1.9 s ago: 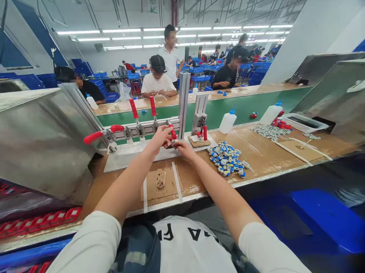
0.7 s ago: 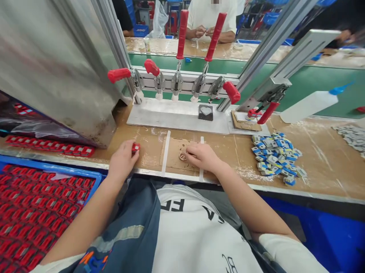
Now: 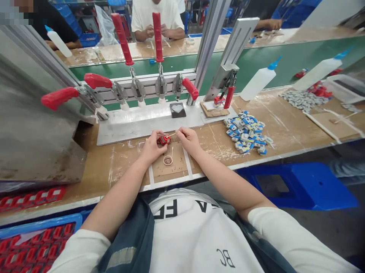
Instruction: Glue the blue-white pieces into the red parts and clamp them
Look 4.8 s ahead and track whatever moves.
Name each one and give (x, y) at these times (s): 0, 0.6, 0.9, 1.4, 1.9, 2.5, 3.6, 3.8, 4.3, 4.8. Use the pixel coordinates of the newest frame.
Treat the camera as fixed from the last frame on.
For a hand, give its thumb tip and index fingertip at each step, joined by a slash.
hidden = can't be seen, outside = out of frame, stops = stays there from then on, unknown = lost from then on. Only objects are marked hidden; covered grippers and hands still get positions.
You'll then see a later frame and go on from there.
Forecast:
red plastic part: (163, 140) (164, 140) (166, 139) (165, 140) (160, 134) (168, 143) (181, 153) (182, 155) (184, 159) (183, 161)
thin glue stick: (172, 135) (172, 136) (171, 137) (173, 137) (168, 157) hidden hidden hidden hidden hidden
blue-white piece: hidden hidden hidden hidden hidden (239, 125) (204, 141) (203, 146) (192, 153) (188, 153)
left hand: (166, 146)/(163, 136) (165, 144)/(164, 136) (164, 145)/(166, 137) (163, 144)/(165, 137) (163, 141)/(153, 133) (169, 145)/(160, 135) (185, 162)/(168, 145) (183, 164)/(170, 148) (184, 168)/(181, 149) (183, 168)/(181, 148)
right hand: (176, 131)/(182, 139) (177, 132)/(182, 139) (175, 133)/(181, 140) (178, 132)/(185, 139) (170, 156)/(180, 159) (233, 127)/(230, 125) (207, 144)/(201, 137) (206, 152)/(200, 143) (194, 157)/(189, 152) (190, 154)/(184, 151)

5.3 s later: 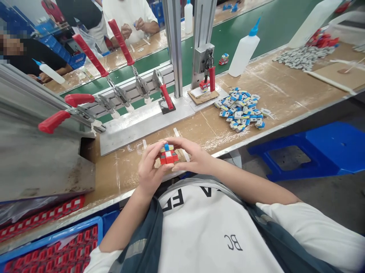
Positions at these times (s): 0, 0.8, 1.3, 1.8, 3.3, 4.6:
red plastic part: (168, 158) (174, 165) (168, 169) hidden (154, 118) (162, 100)
blue-white piece: (168, 149) (170, 157) (164, 160) hidden hidden hidden
red toggle clamp handle: (167, 96) (167, 96) (167, 96) (167, 96) (164, 97) (164, 88)
left hand: (173, 166)/(164, 143) (181, 173)/(170, 149) (179, 169)/(171, 153) (181, 172)/(176, 157) (152, 113)/(155, 113) (168, 102)/(163, 97)
right hand: (170, 168)/(162, 140) (178, 167)/(170, 151) (187, 180)/(169, 174) (175, 205)/(154, 195) (165, 105)/(169, 101) (157, 76)/(156, 82)

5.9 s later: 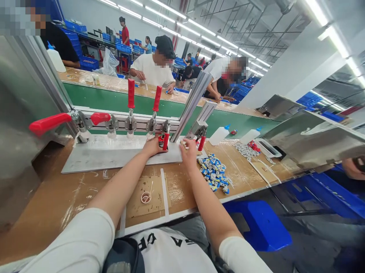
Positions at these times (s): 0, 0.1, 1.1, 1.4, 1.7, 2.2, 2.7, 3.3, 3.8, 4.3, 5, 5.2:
red toggle clamp handle: (201, 143) (201, 143) (214, 111) (214, 111) (214, 111) (214, 111) (214, 111) (214, 111) (214, 111) (214, 111) hidden hidden
red part with blue-white insert: (194, 143) (194, 143) (194, 143) (191, 147) (197, 147) hidden hidden hidden (210, 133) (210, 133) hidden hidden
left hand: (167, 151)/(161, 135) (168, 151)/(161, 135) (162, 142)/(160, 137) (162, 142)/(160, 137) unknown
right hand: (182, 144)/(184, 141) (203, 141)/(207, 143) (208, 128)/(211, 125) (182, 150)/(188, 143) (193, 146)/(195, 141) (185, 142)/(185, 143) (173, 141)/(176, 143) (171, 144)/(175, 145) (172, 142)/(174, 144) (164, 147)/(169, 144) (158, 168)/(160, 169) (159, 171)/(162, 172)

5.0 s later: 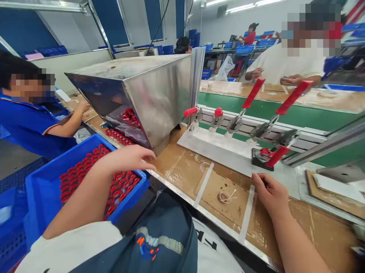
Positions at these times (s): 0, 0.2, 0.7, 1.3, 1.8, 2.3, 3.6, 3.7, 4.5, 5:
bunch of red plastic parts: (119, 137) (119, 137) (117, 136) (115, 135) (126, 143) (127, 145) (171, 157) (173, 158) (184, 156) (185, 155)
left hand: (149, 164)/(149, 160) (129, 144)/(126, 140) unknown
right hand: (252, 176)/(252, 181) (253, 179)/(254, 184) (185, 184)/(183, 184) (134, 155)/(129, 151) (143, 163)/(139, 158) (158, 170)/(153, 165) (177, 172)/(172, 164) (181, 172)/(176, 164) (238, 180)/(242, 188) (229, 193)/(241, 204)

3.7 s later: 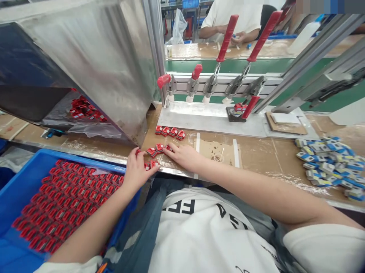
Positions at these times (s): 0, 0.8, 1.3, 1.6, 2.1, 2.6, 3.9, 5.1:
thin glue stick: (221, 154) (223, 152) (219, 155) (217, 154) (223, 154) (227, 134) (227, 135) hidden
bunch of red plastic parts: (161, 144) (175, 138) stops
red plastic part: hidden (180, 142) (182, 140) (190, 141) (217, 130) (217, 136) (218, 135) (240, 138)
left hand: (157, 165)/(146, 153) (168, 152)/(159, 137) (189, 145)/(183, 138) (195, 144)/(194, 137) (224, 134)/(223, 126) (224, 140)/(222, 130) (225, 139)/(221, 132) (244, 150)/(245, 128)
right hand: (173, 155)/(164, 149) (226, 140)/(229, 146) (222, 155)/(233, 160) (222, 152)/(232, 158) (228, 149)/(240, 155) (238, 128)/(243, 140) (235, 129)/(243, 141) (283, 143)/(277, 135)

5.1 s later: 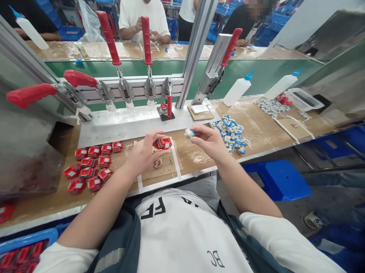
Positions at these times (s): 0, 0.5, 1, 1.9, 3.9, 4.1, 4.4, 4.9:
red toggle clamp handle: (169, 105) (169, 105) (169, 105) (169, 105) (169, 105) (172, 108) (178, 93) (182, 71)
red plastic part: (163, 143) (180, 146) (189, 137) (206, 105) stops
blue-white piece: (189, 133) (188, 141) (191, 136) hidden hidden hidden hidden hidden
red plastic part: (117, 147) (117, 147) (117, 147) (117, 147) (117, 147) (117, 148) (121, 147) (148, 134)
left hand: (169, 152)/(163, 133) (183, 154)/(184, 135) (181, 139)/(190, 134) (209, 106)/(203, 104) (117, 149)/(106, 147) (123, 152)/(116, 149) (126, 150)/(119, 147) (155, 138)/(150, 134)
right hand: (191, 139)/(188, 131) (190, 146)/(185, 139) (194, 137)/(188, 140) (203, 110)/(200, 113) (186, 104)/(186, 113) (176, 97)/(173, 110) (182, 91)/(178, 94) (178, 73)/(173, 64)

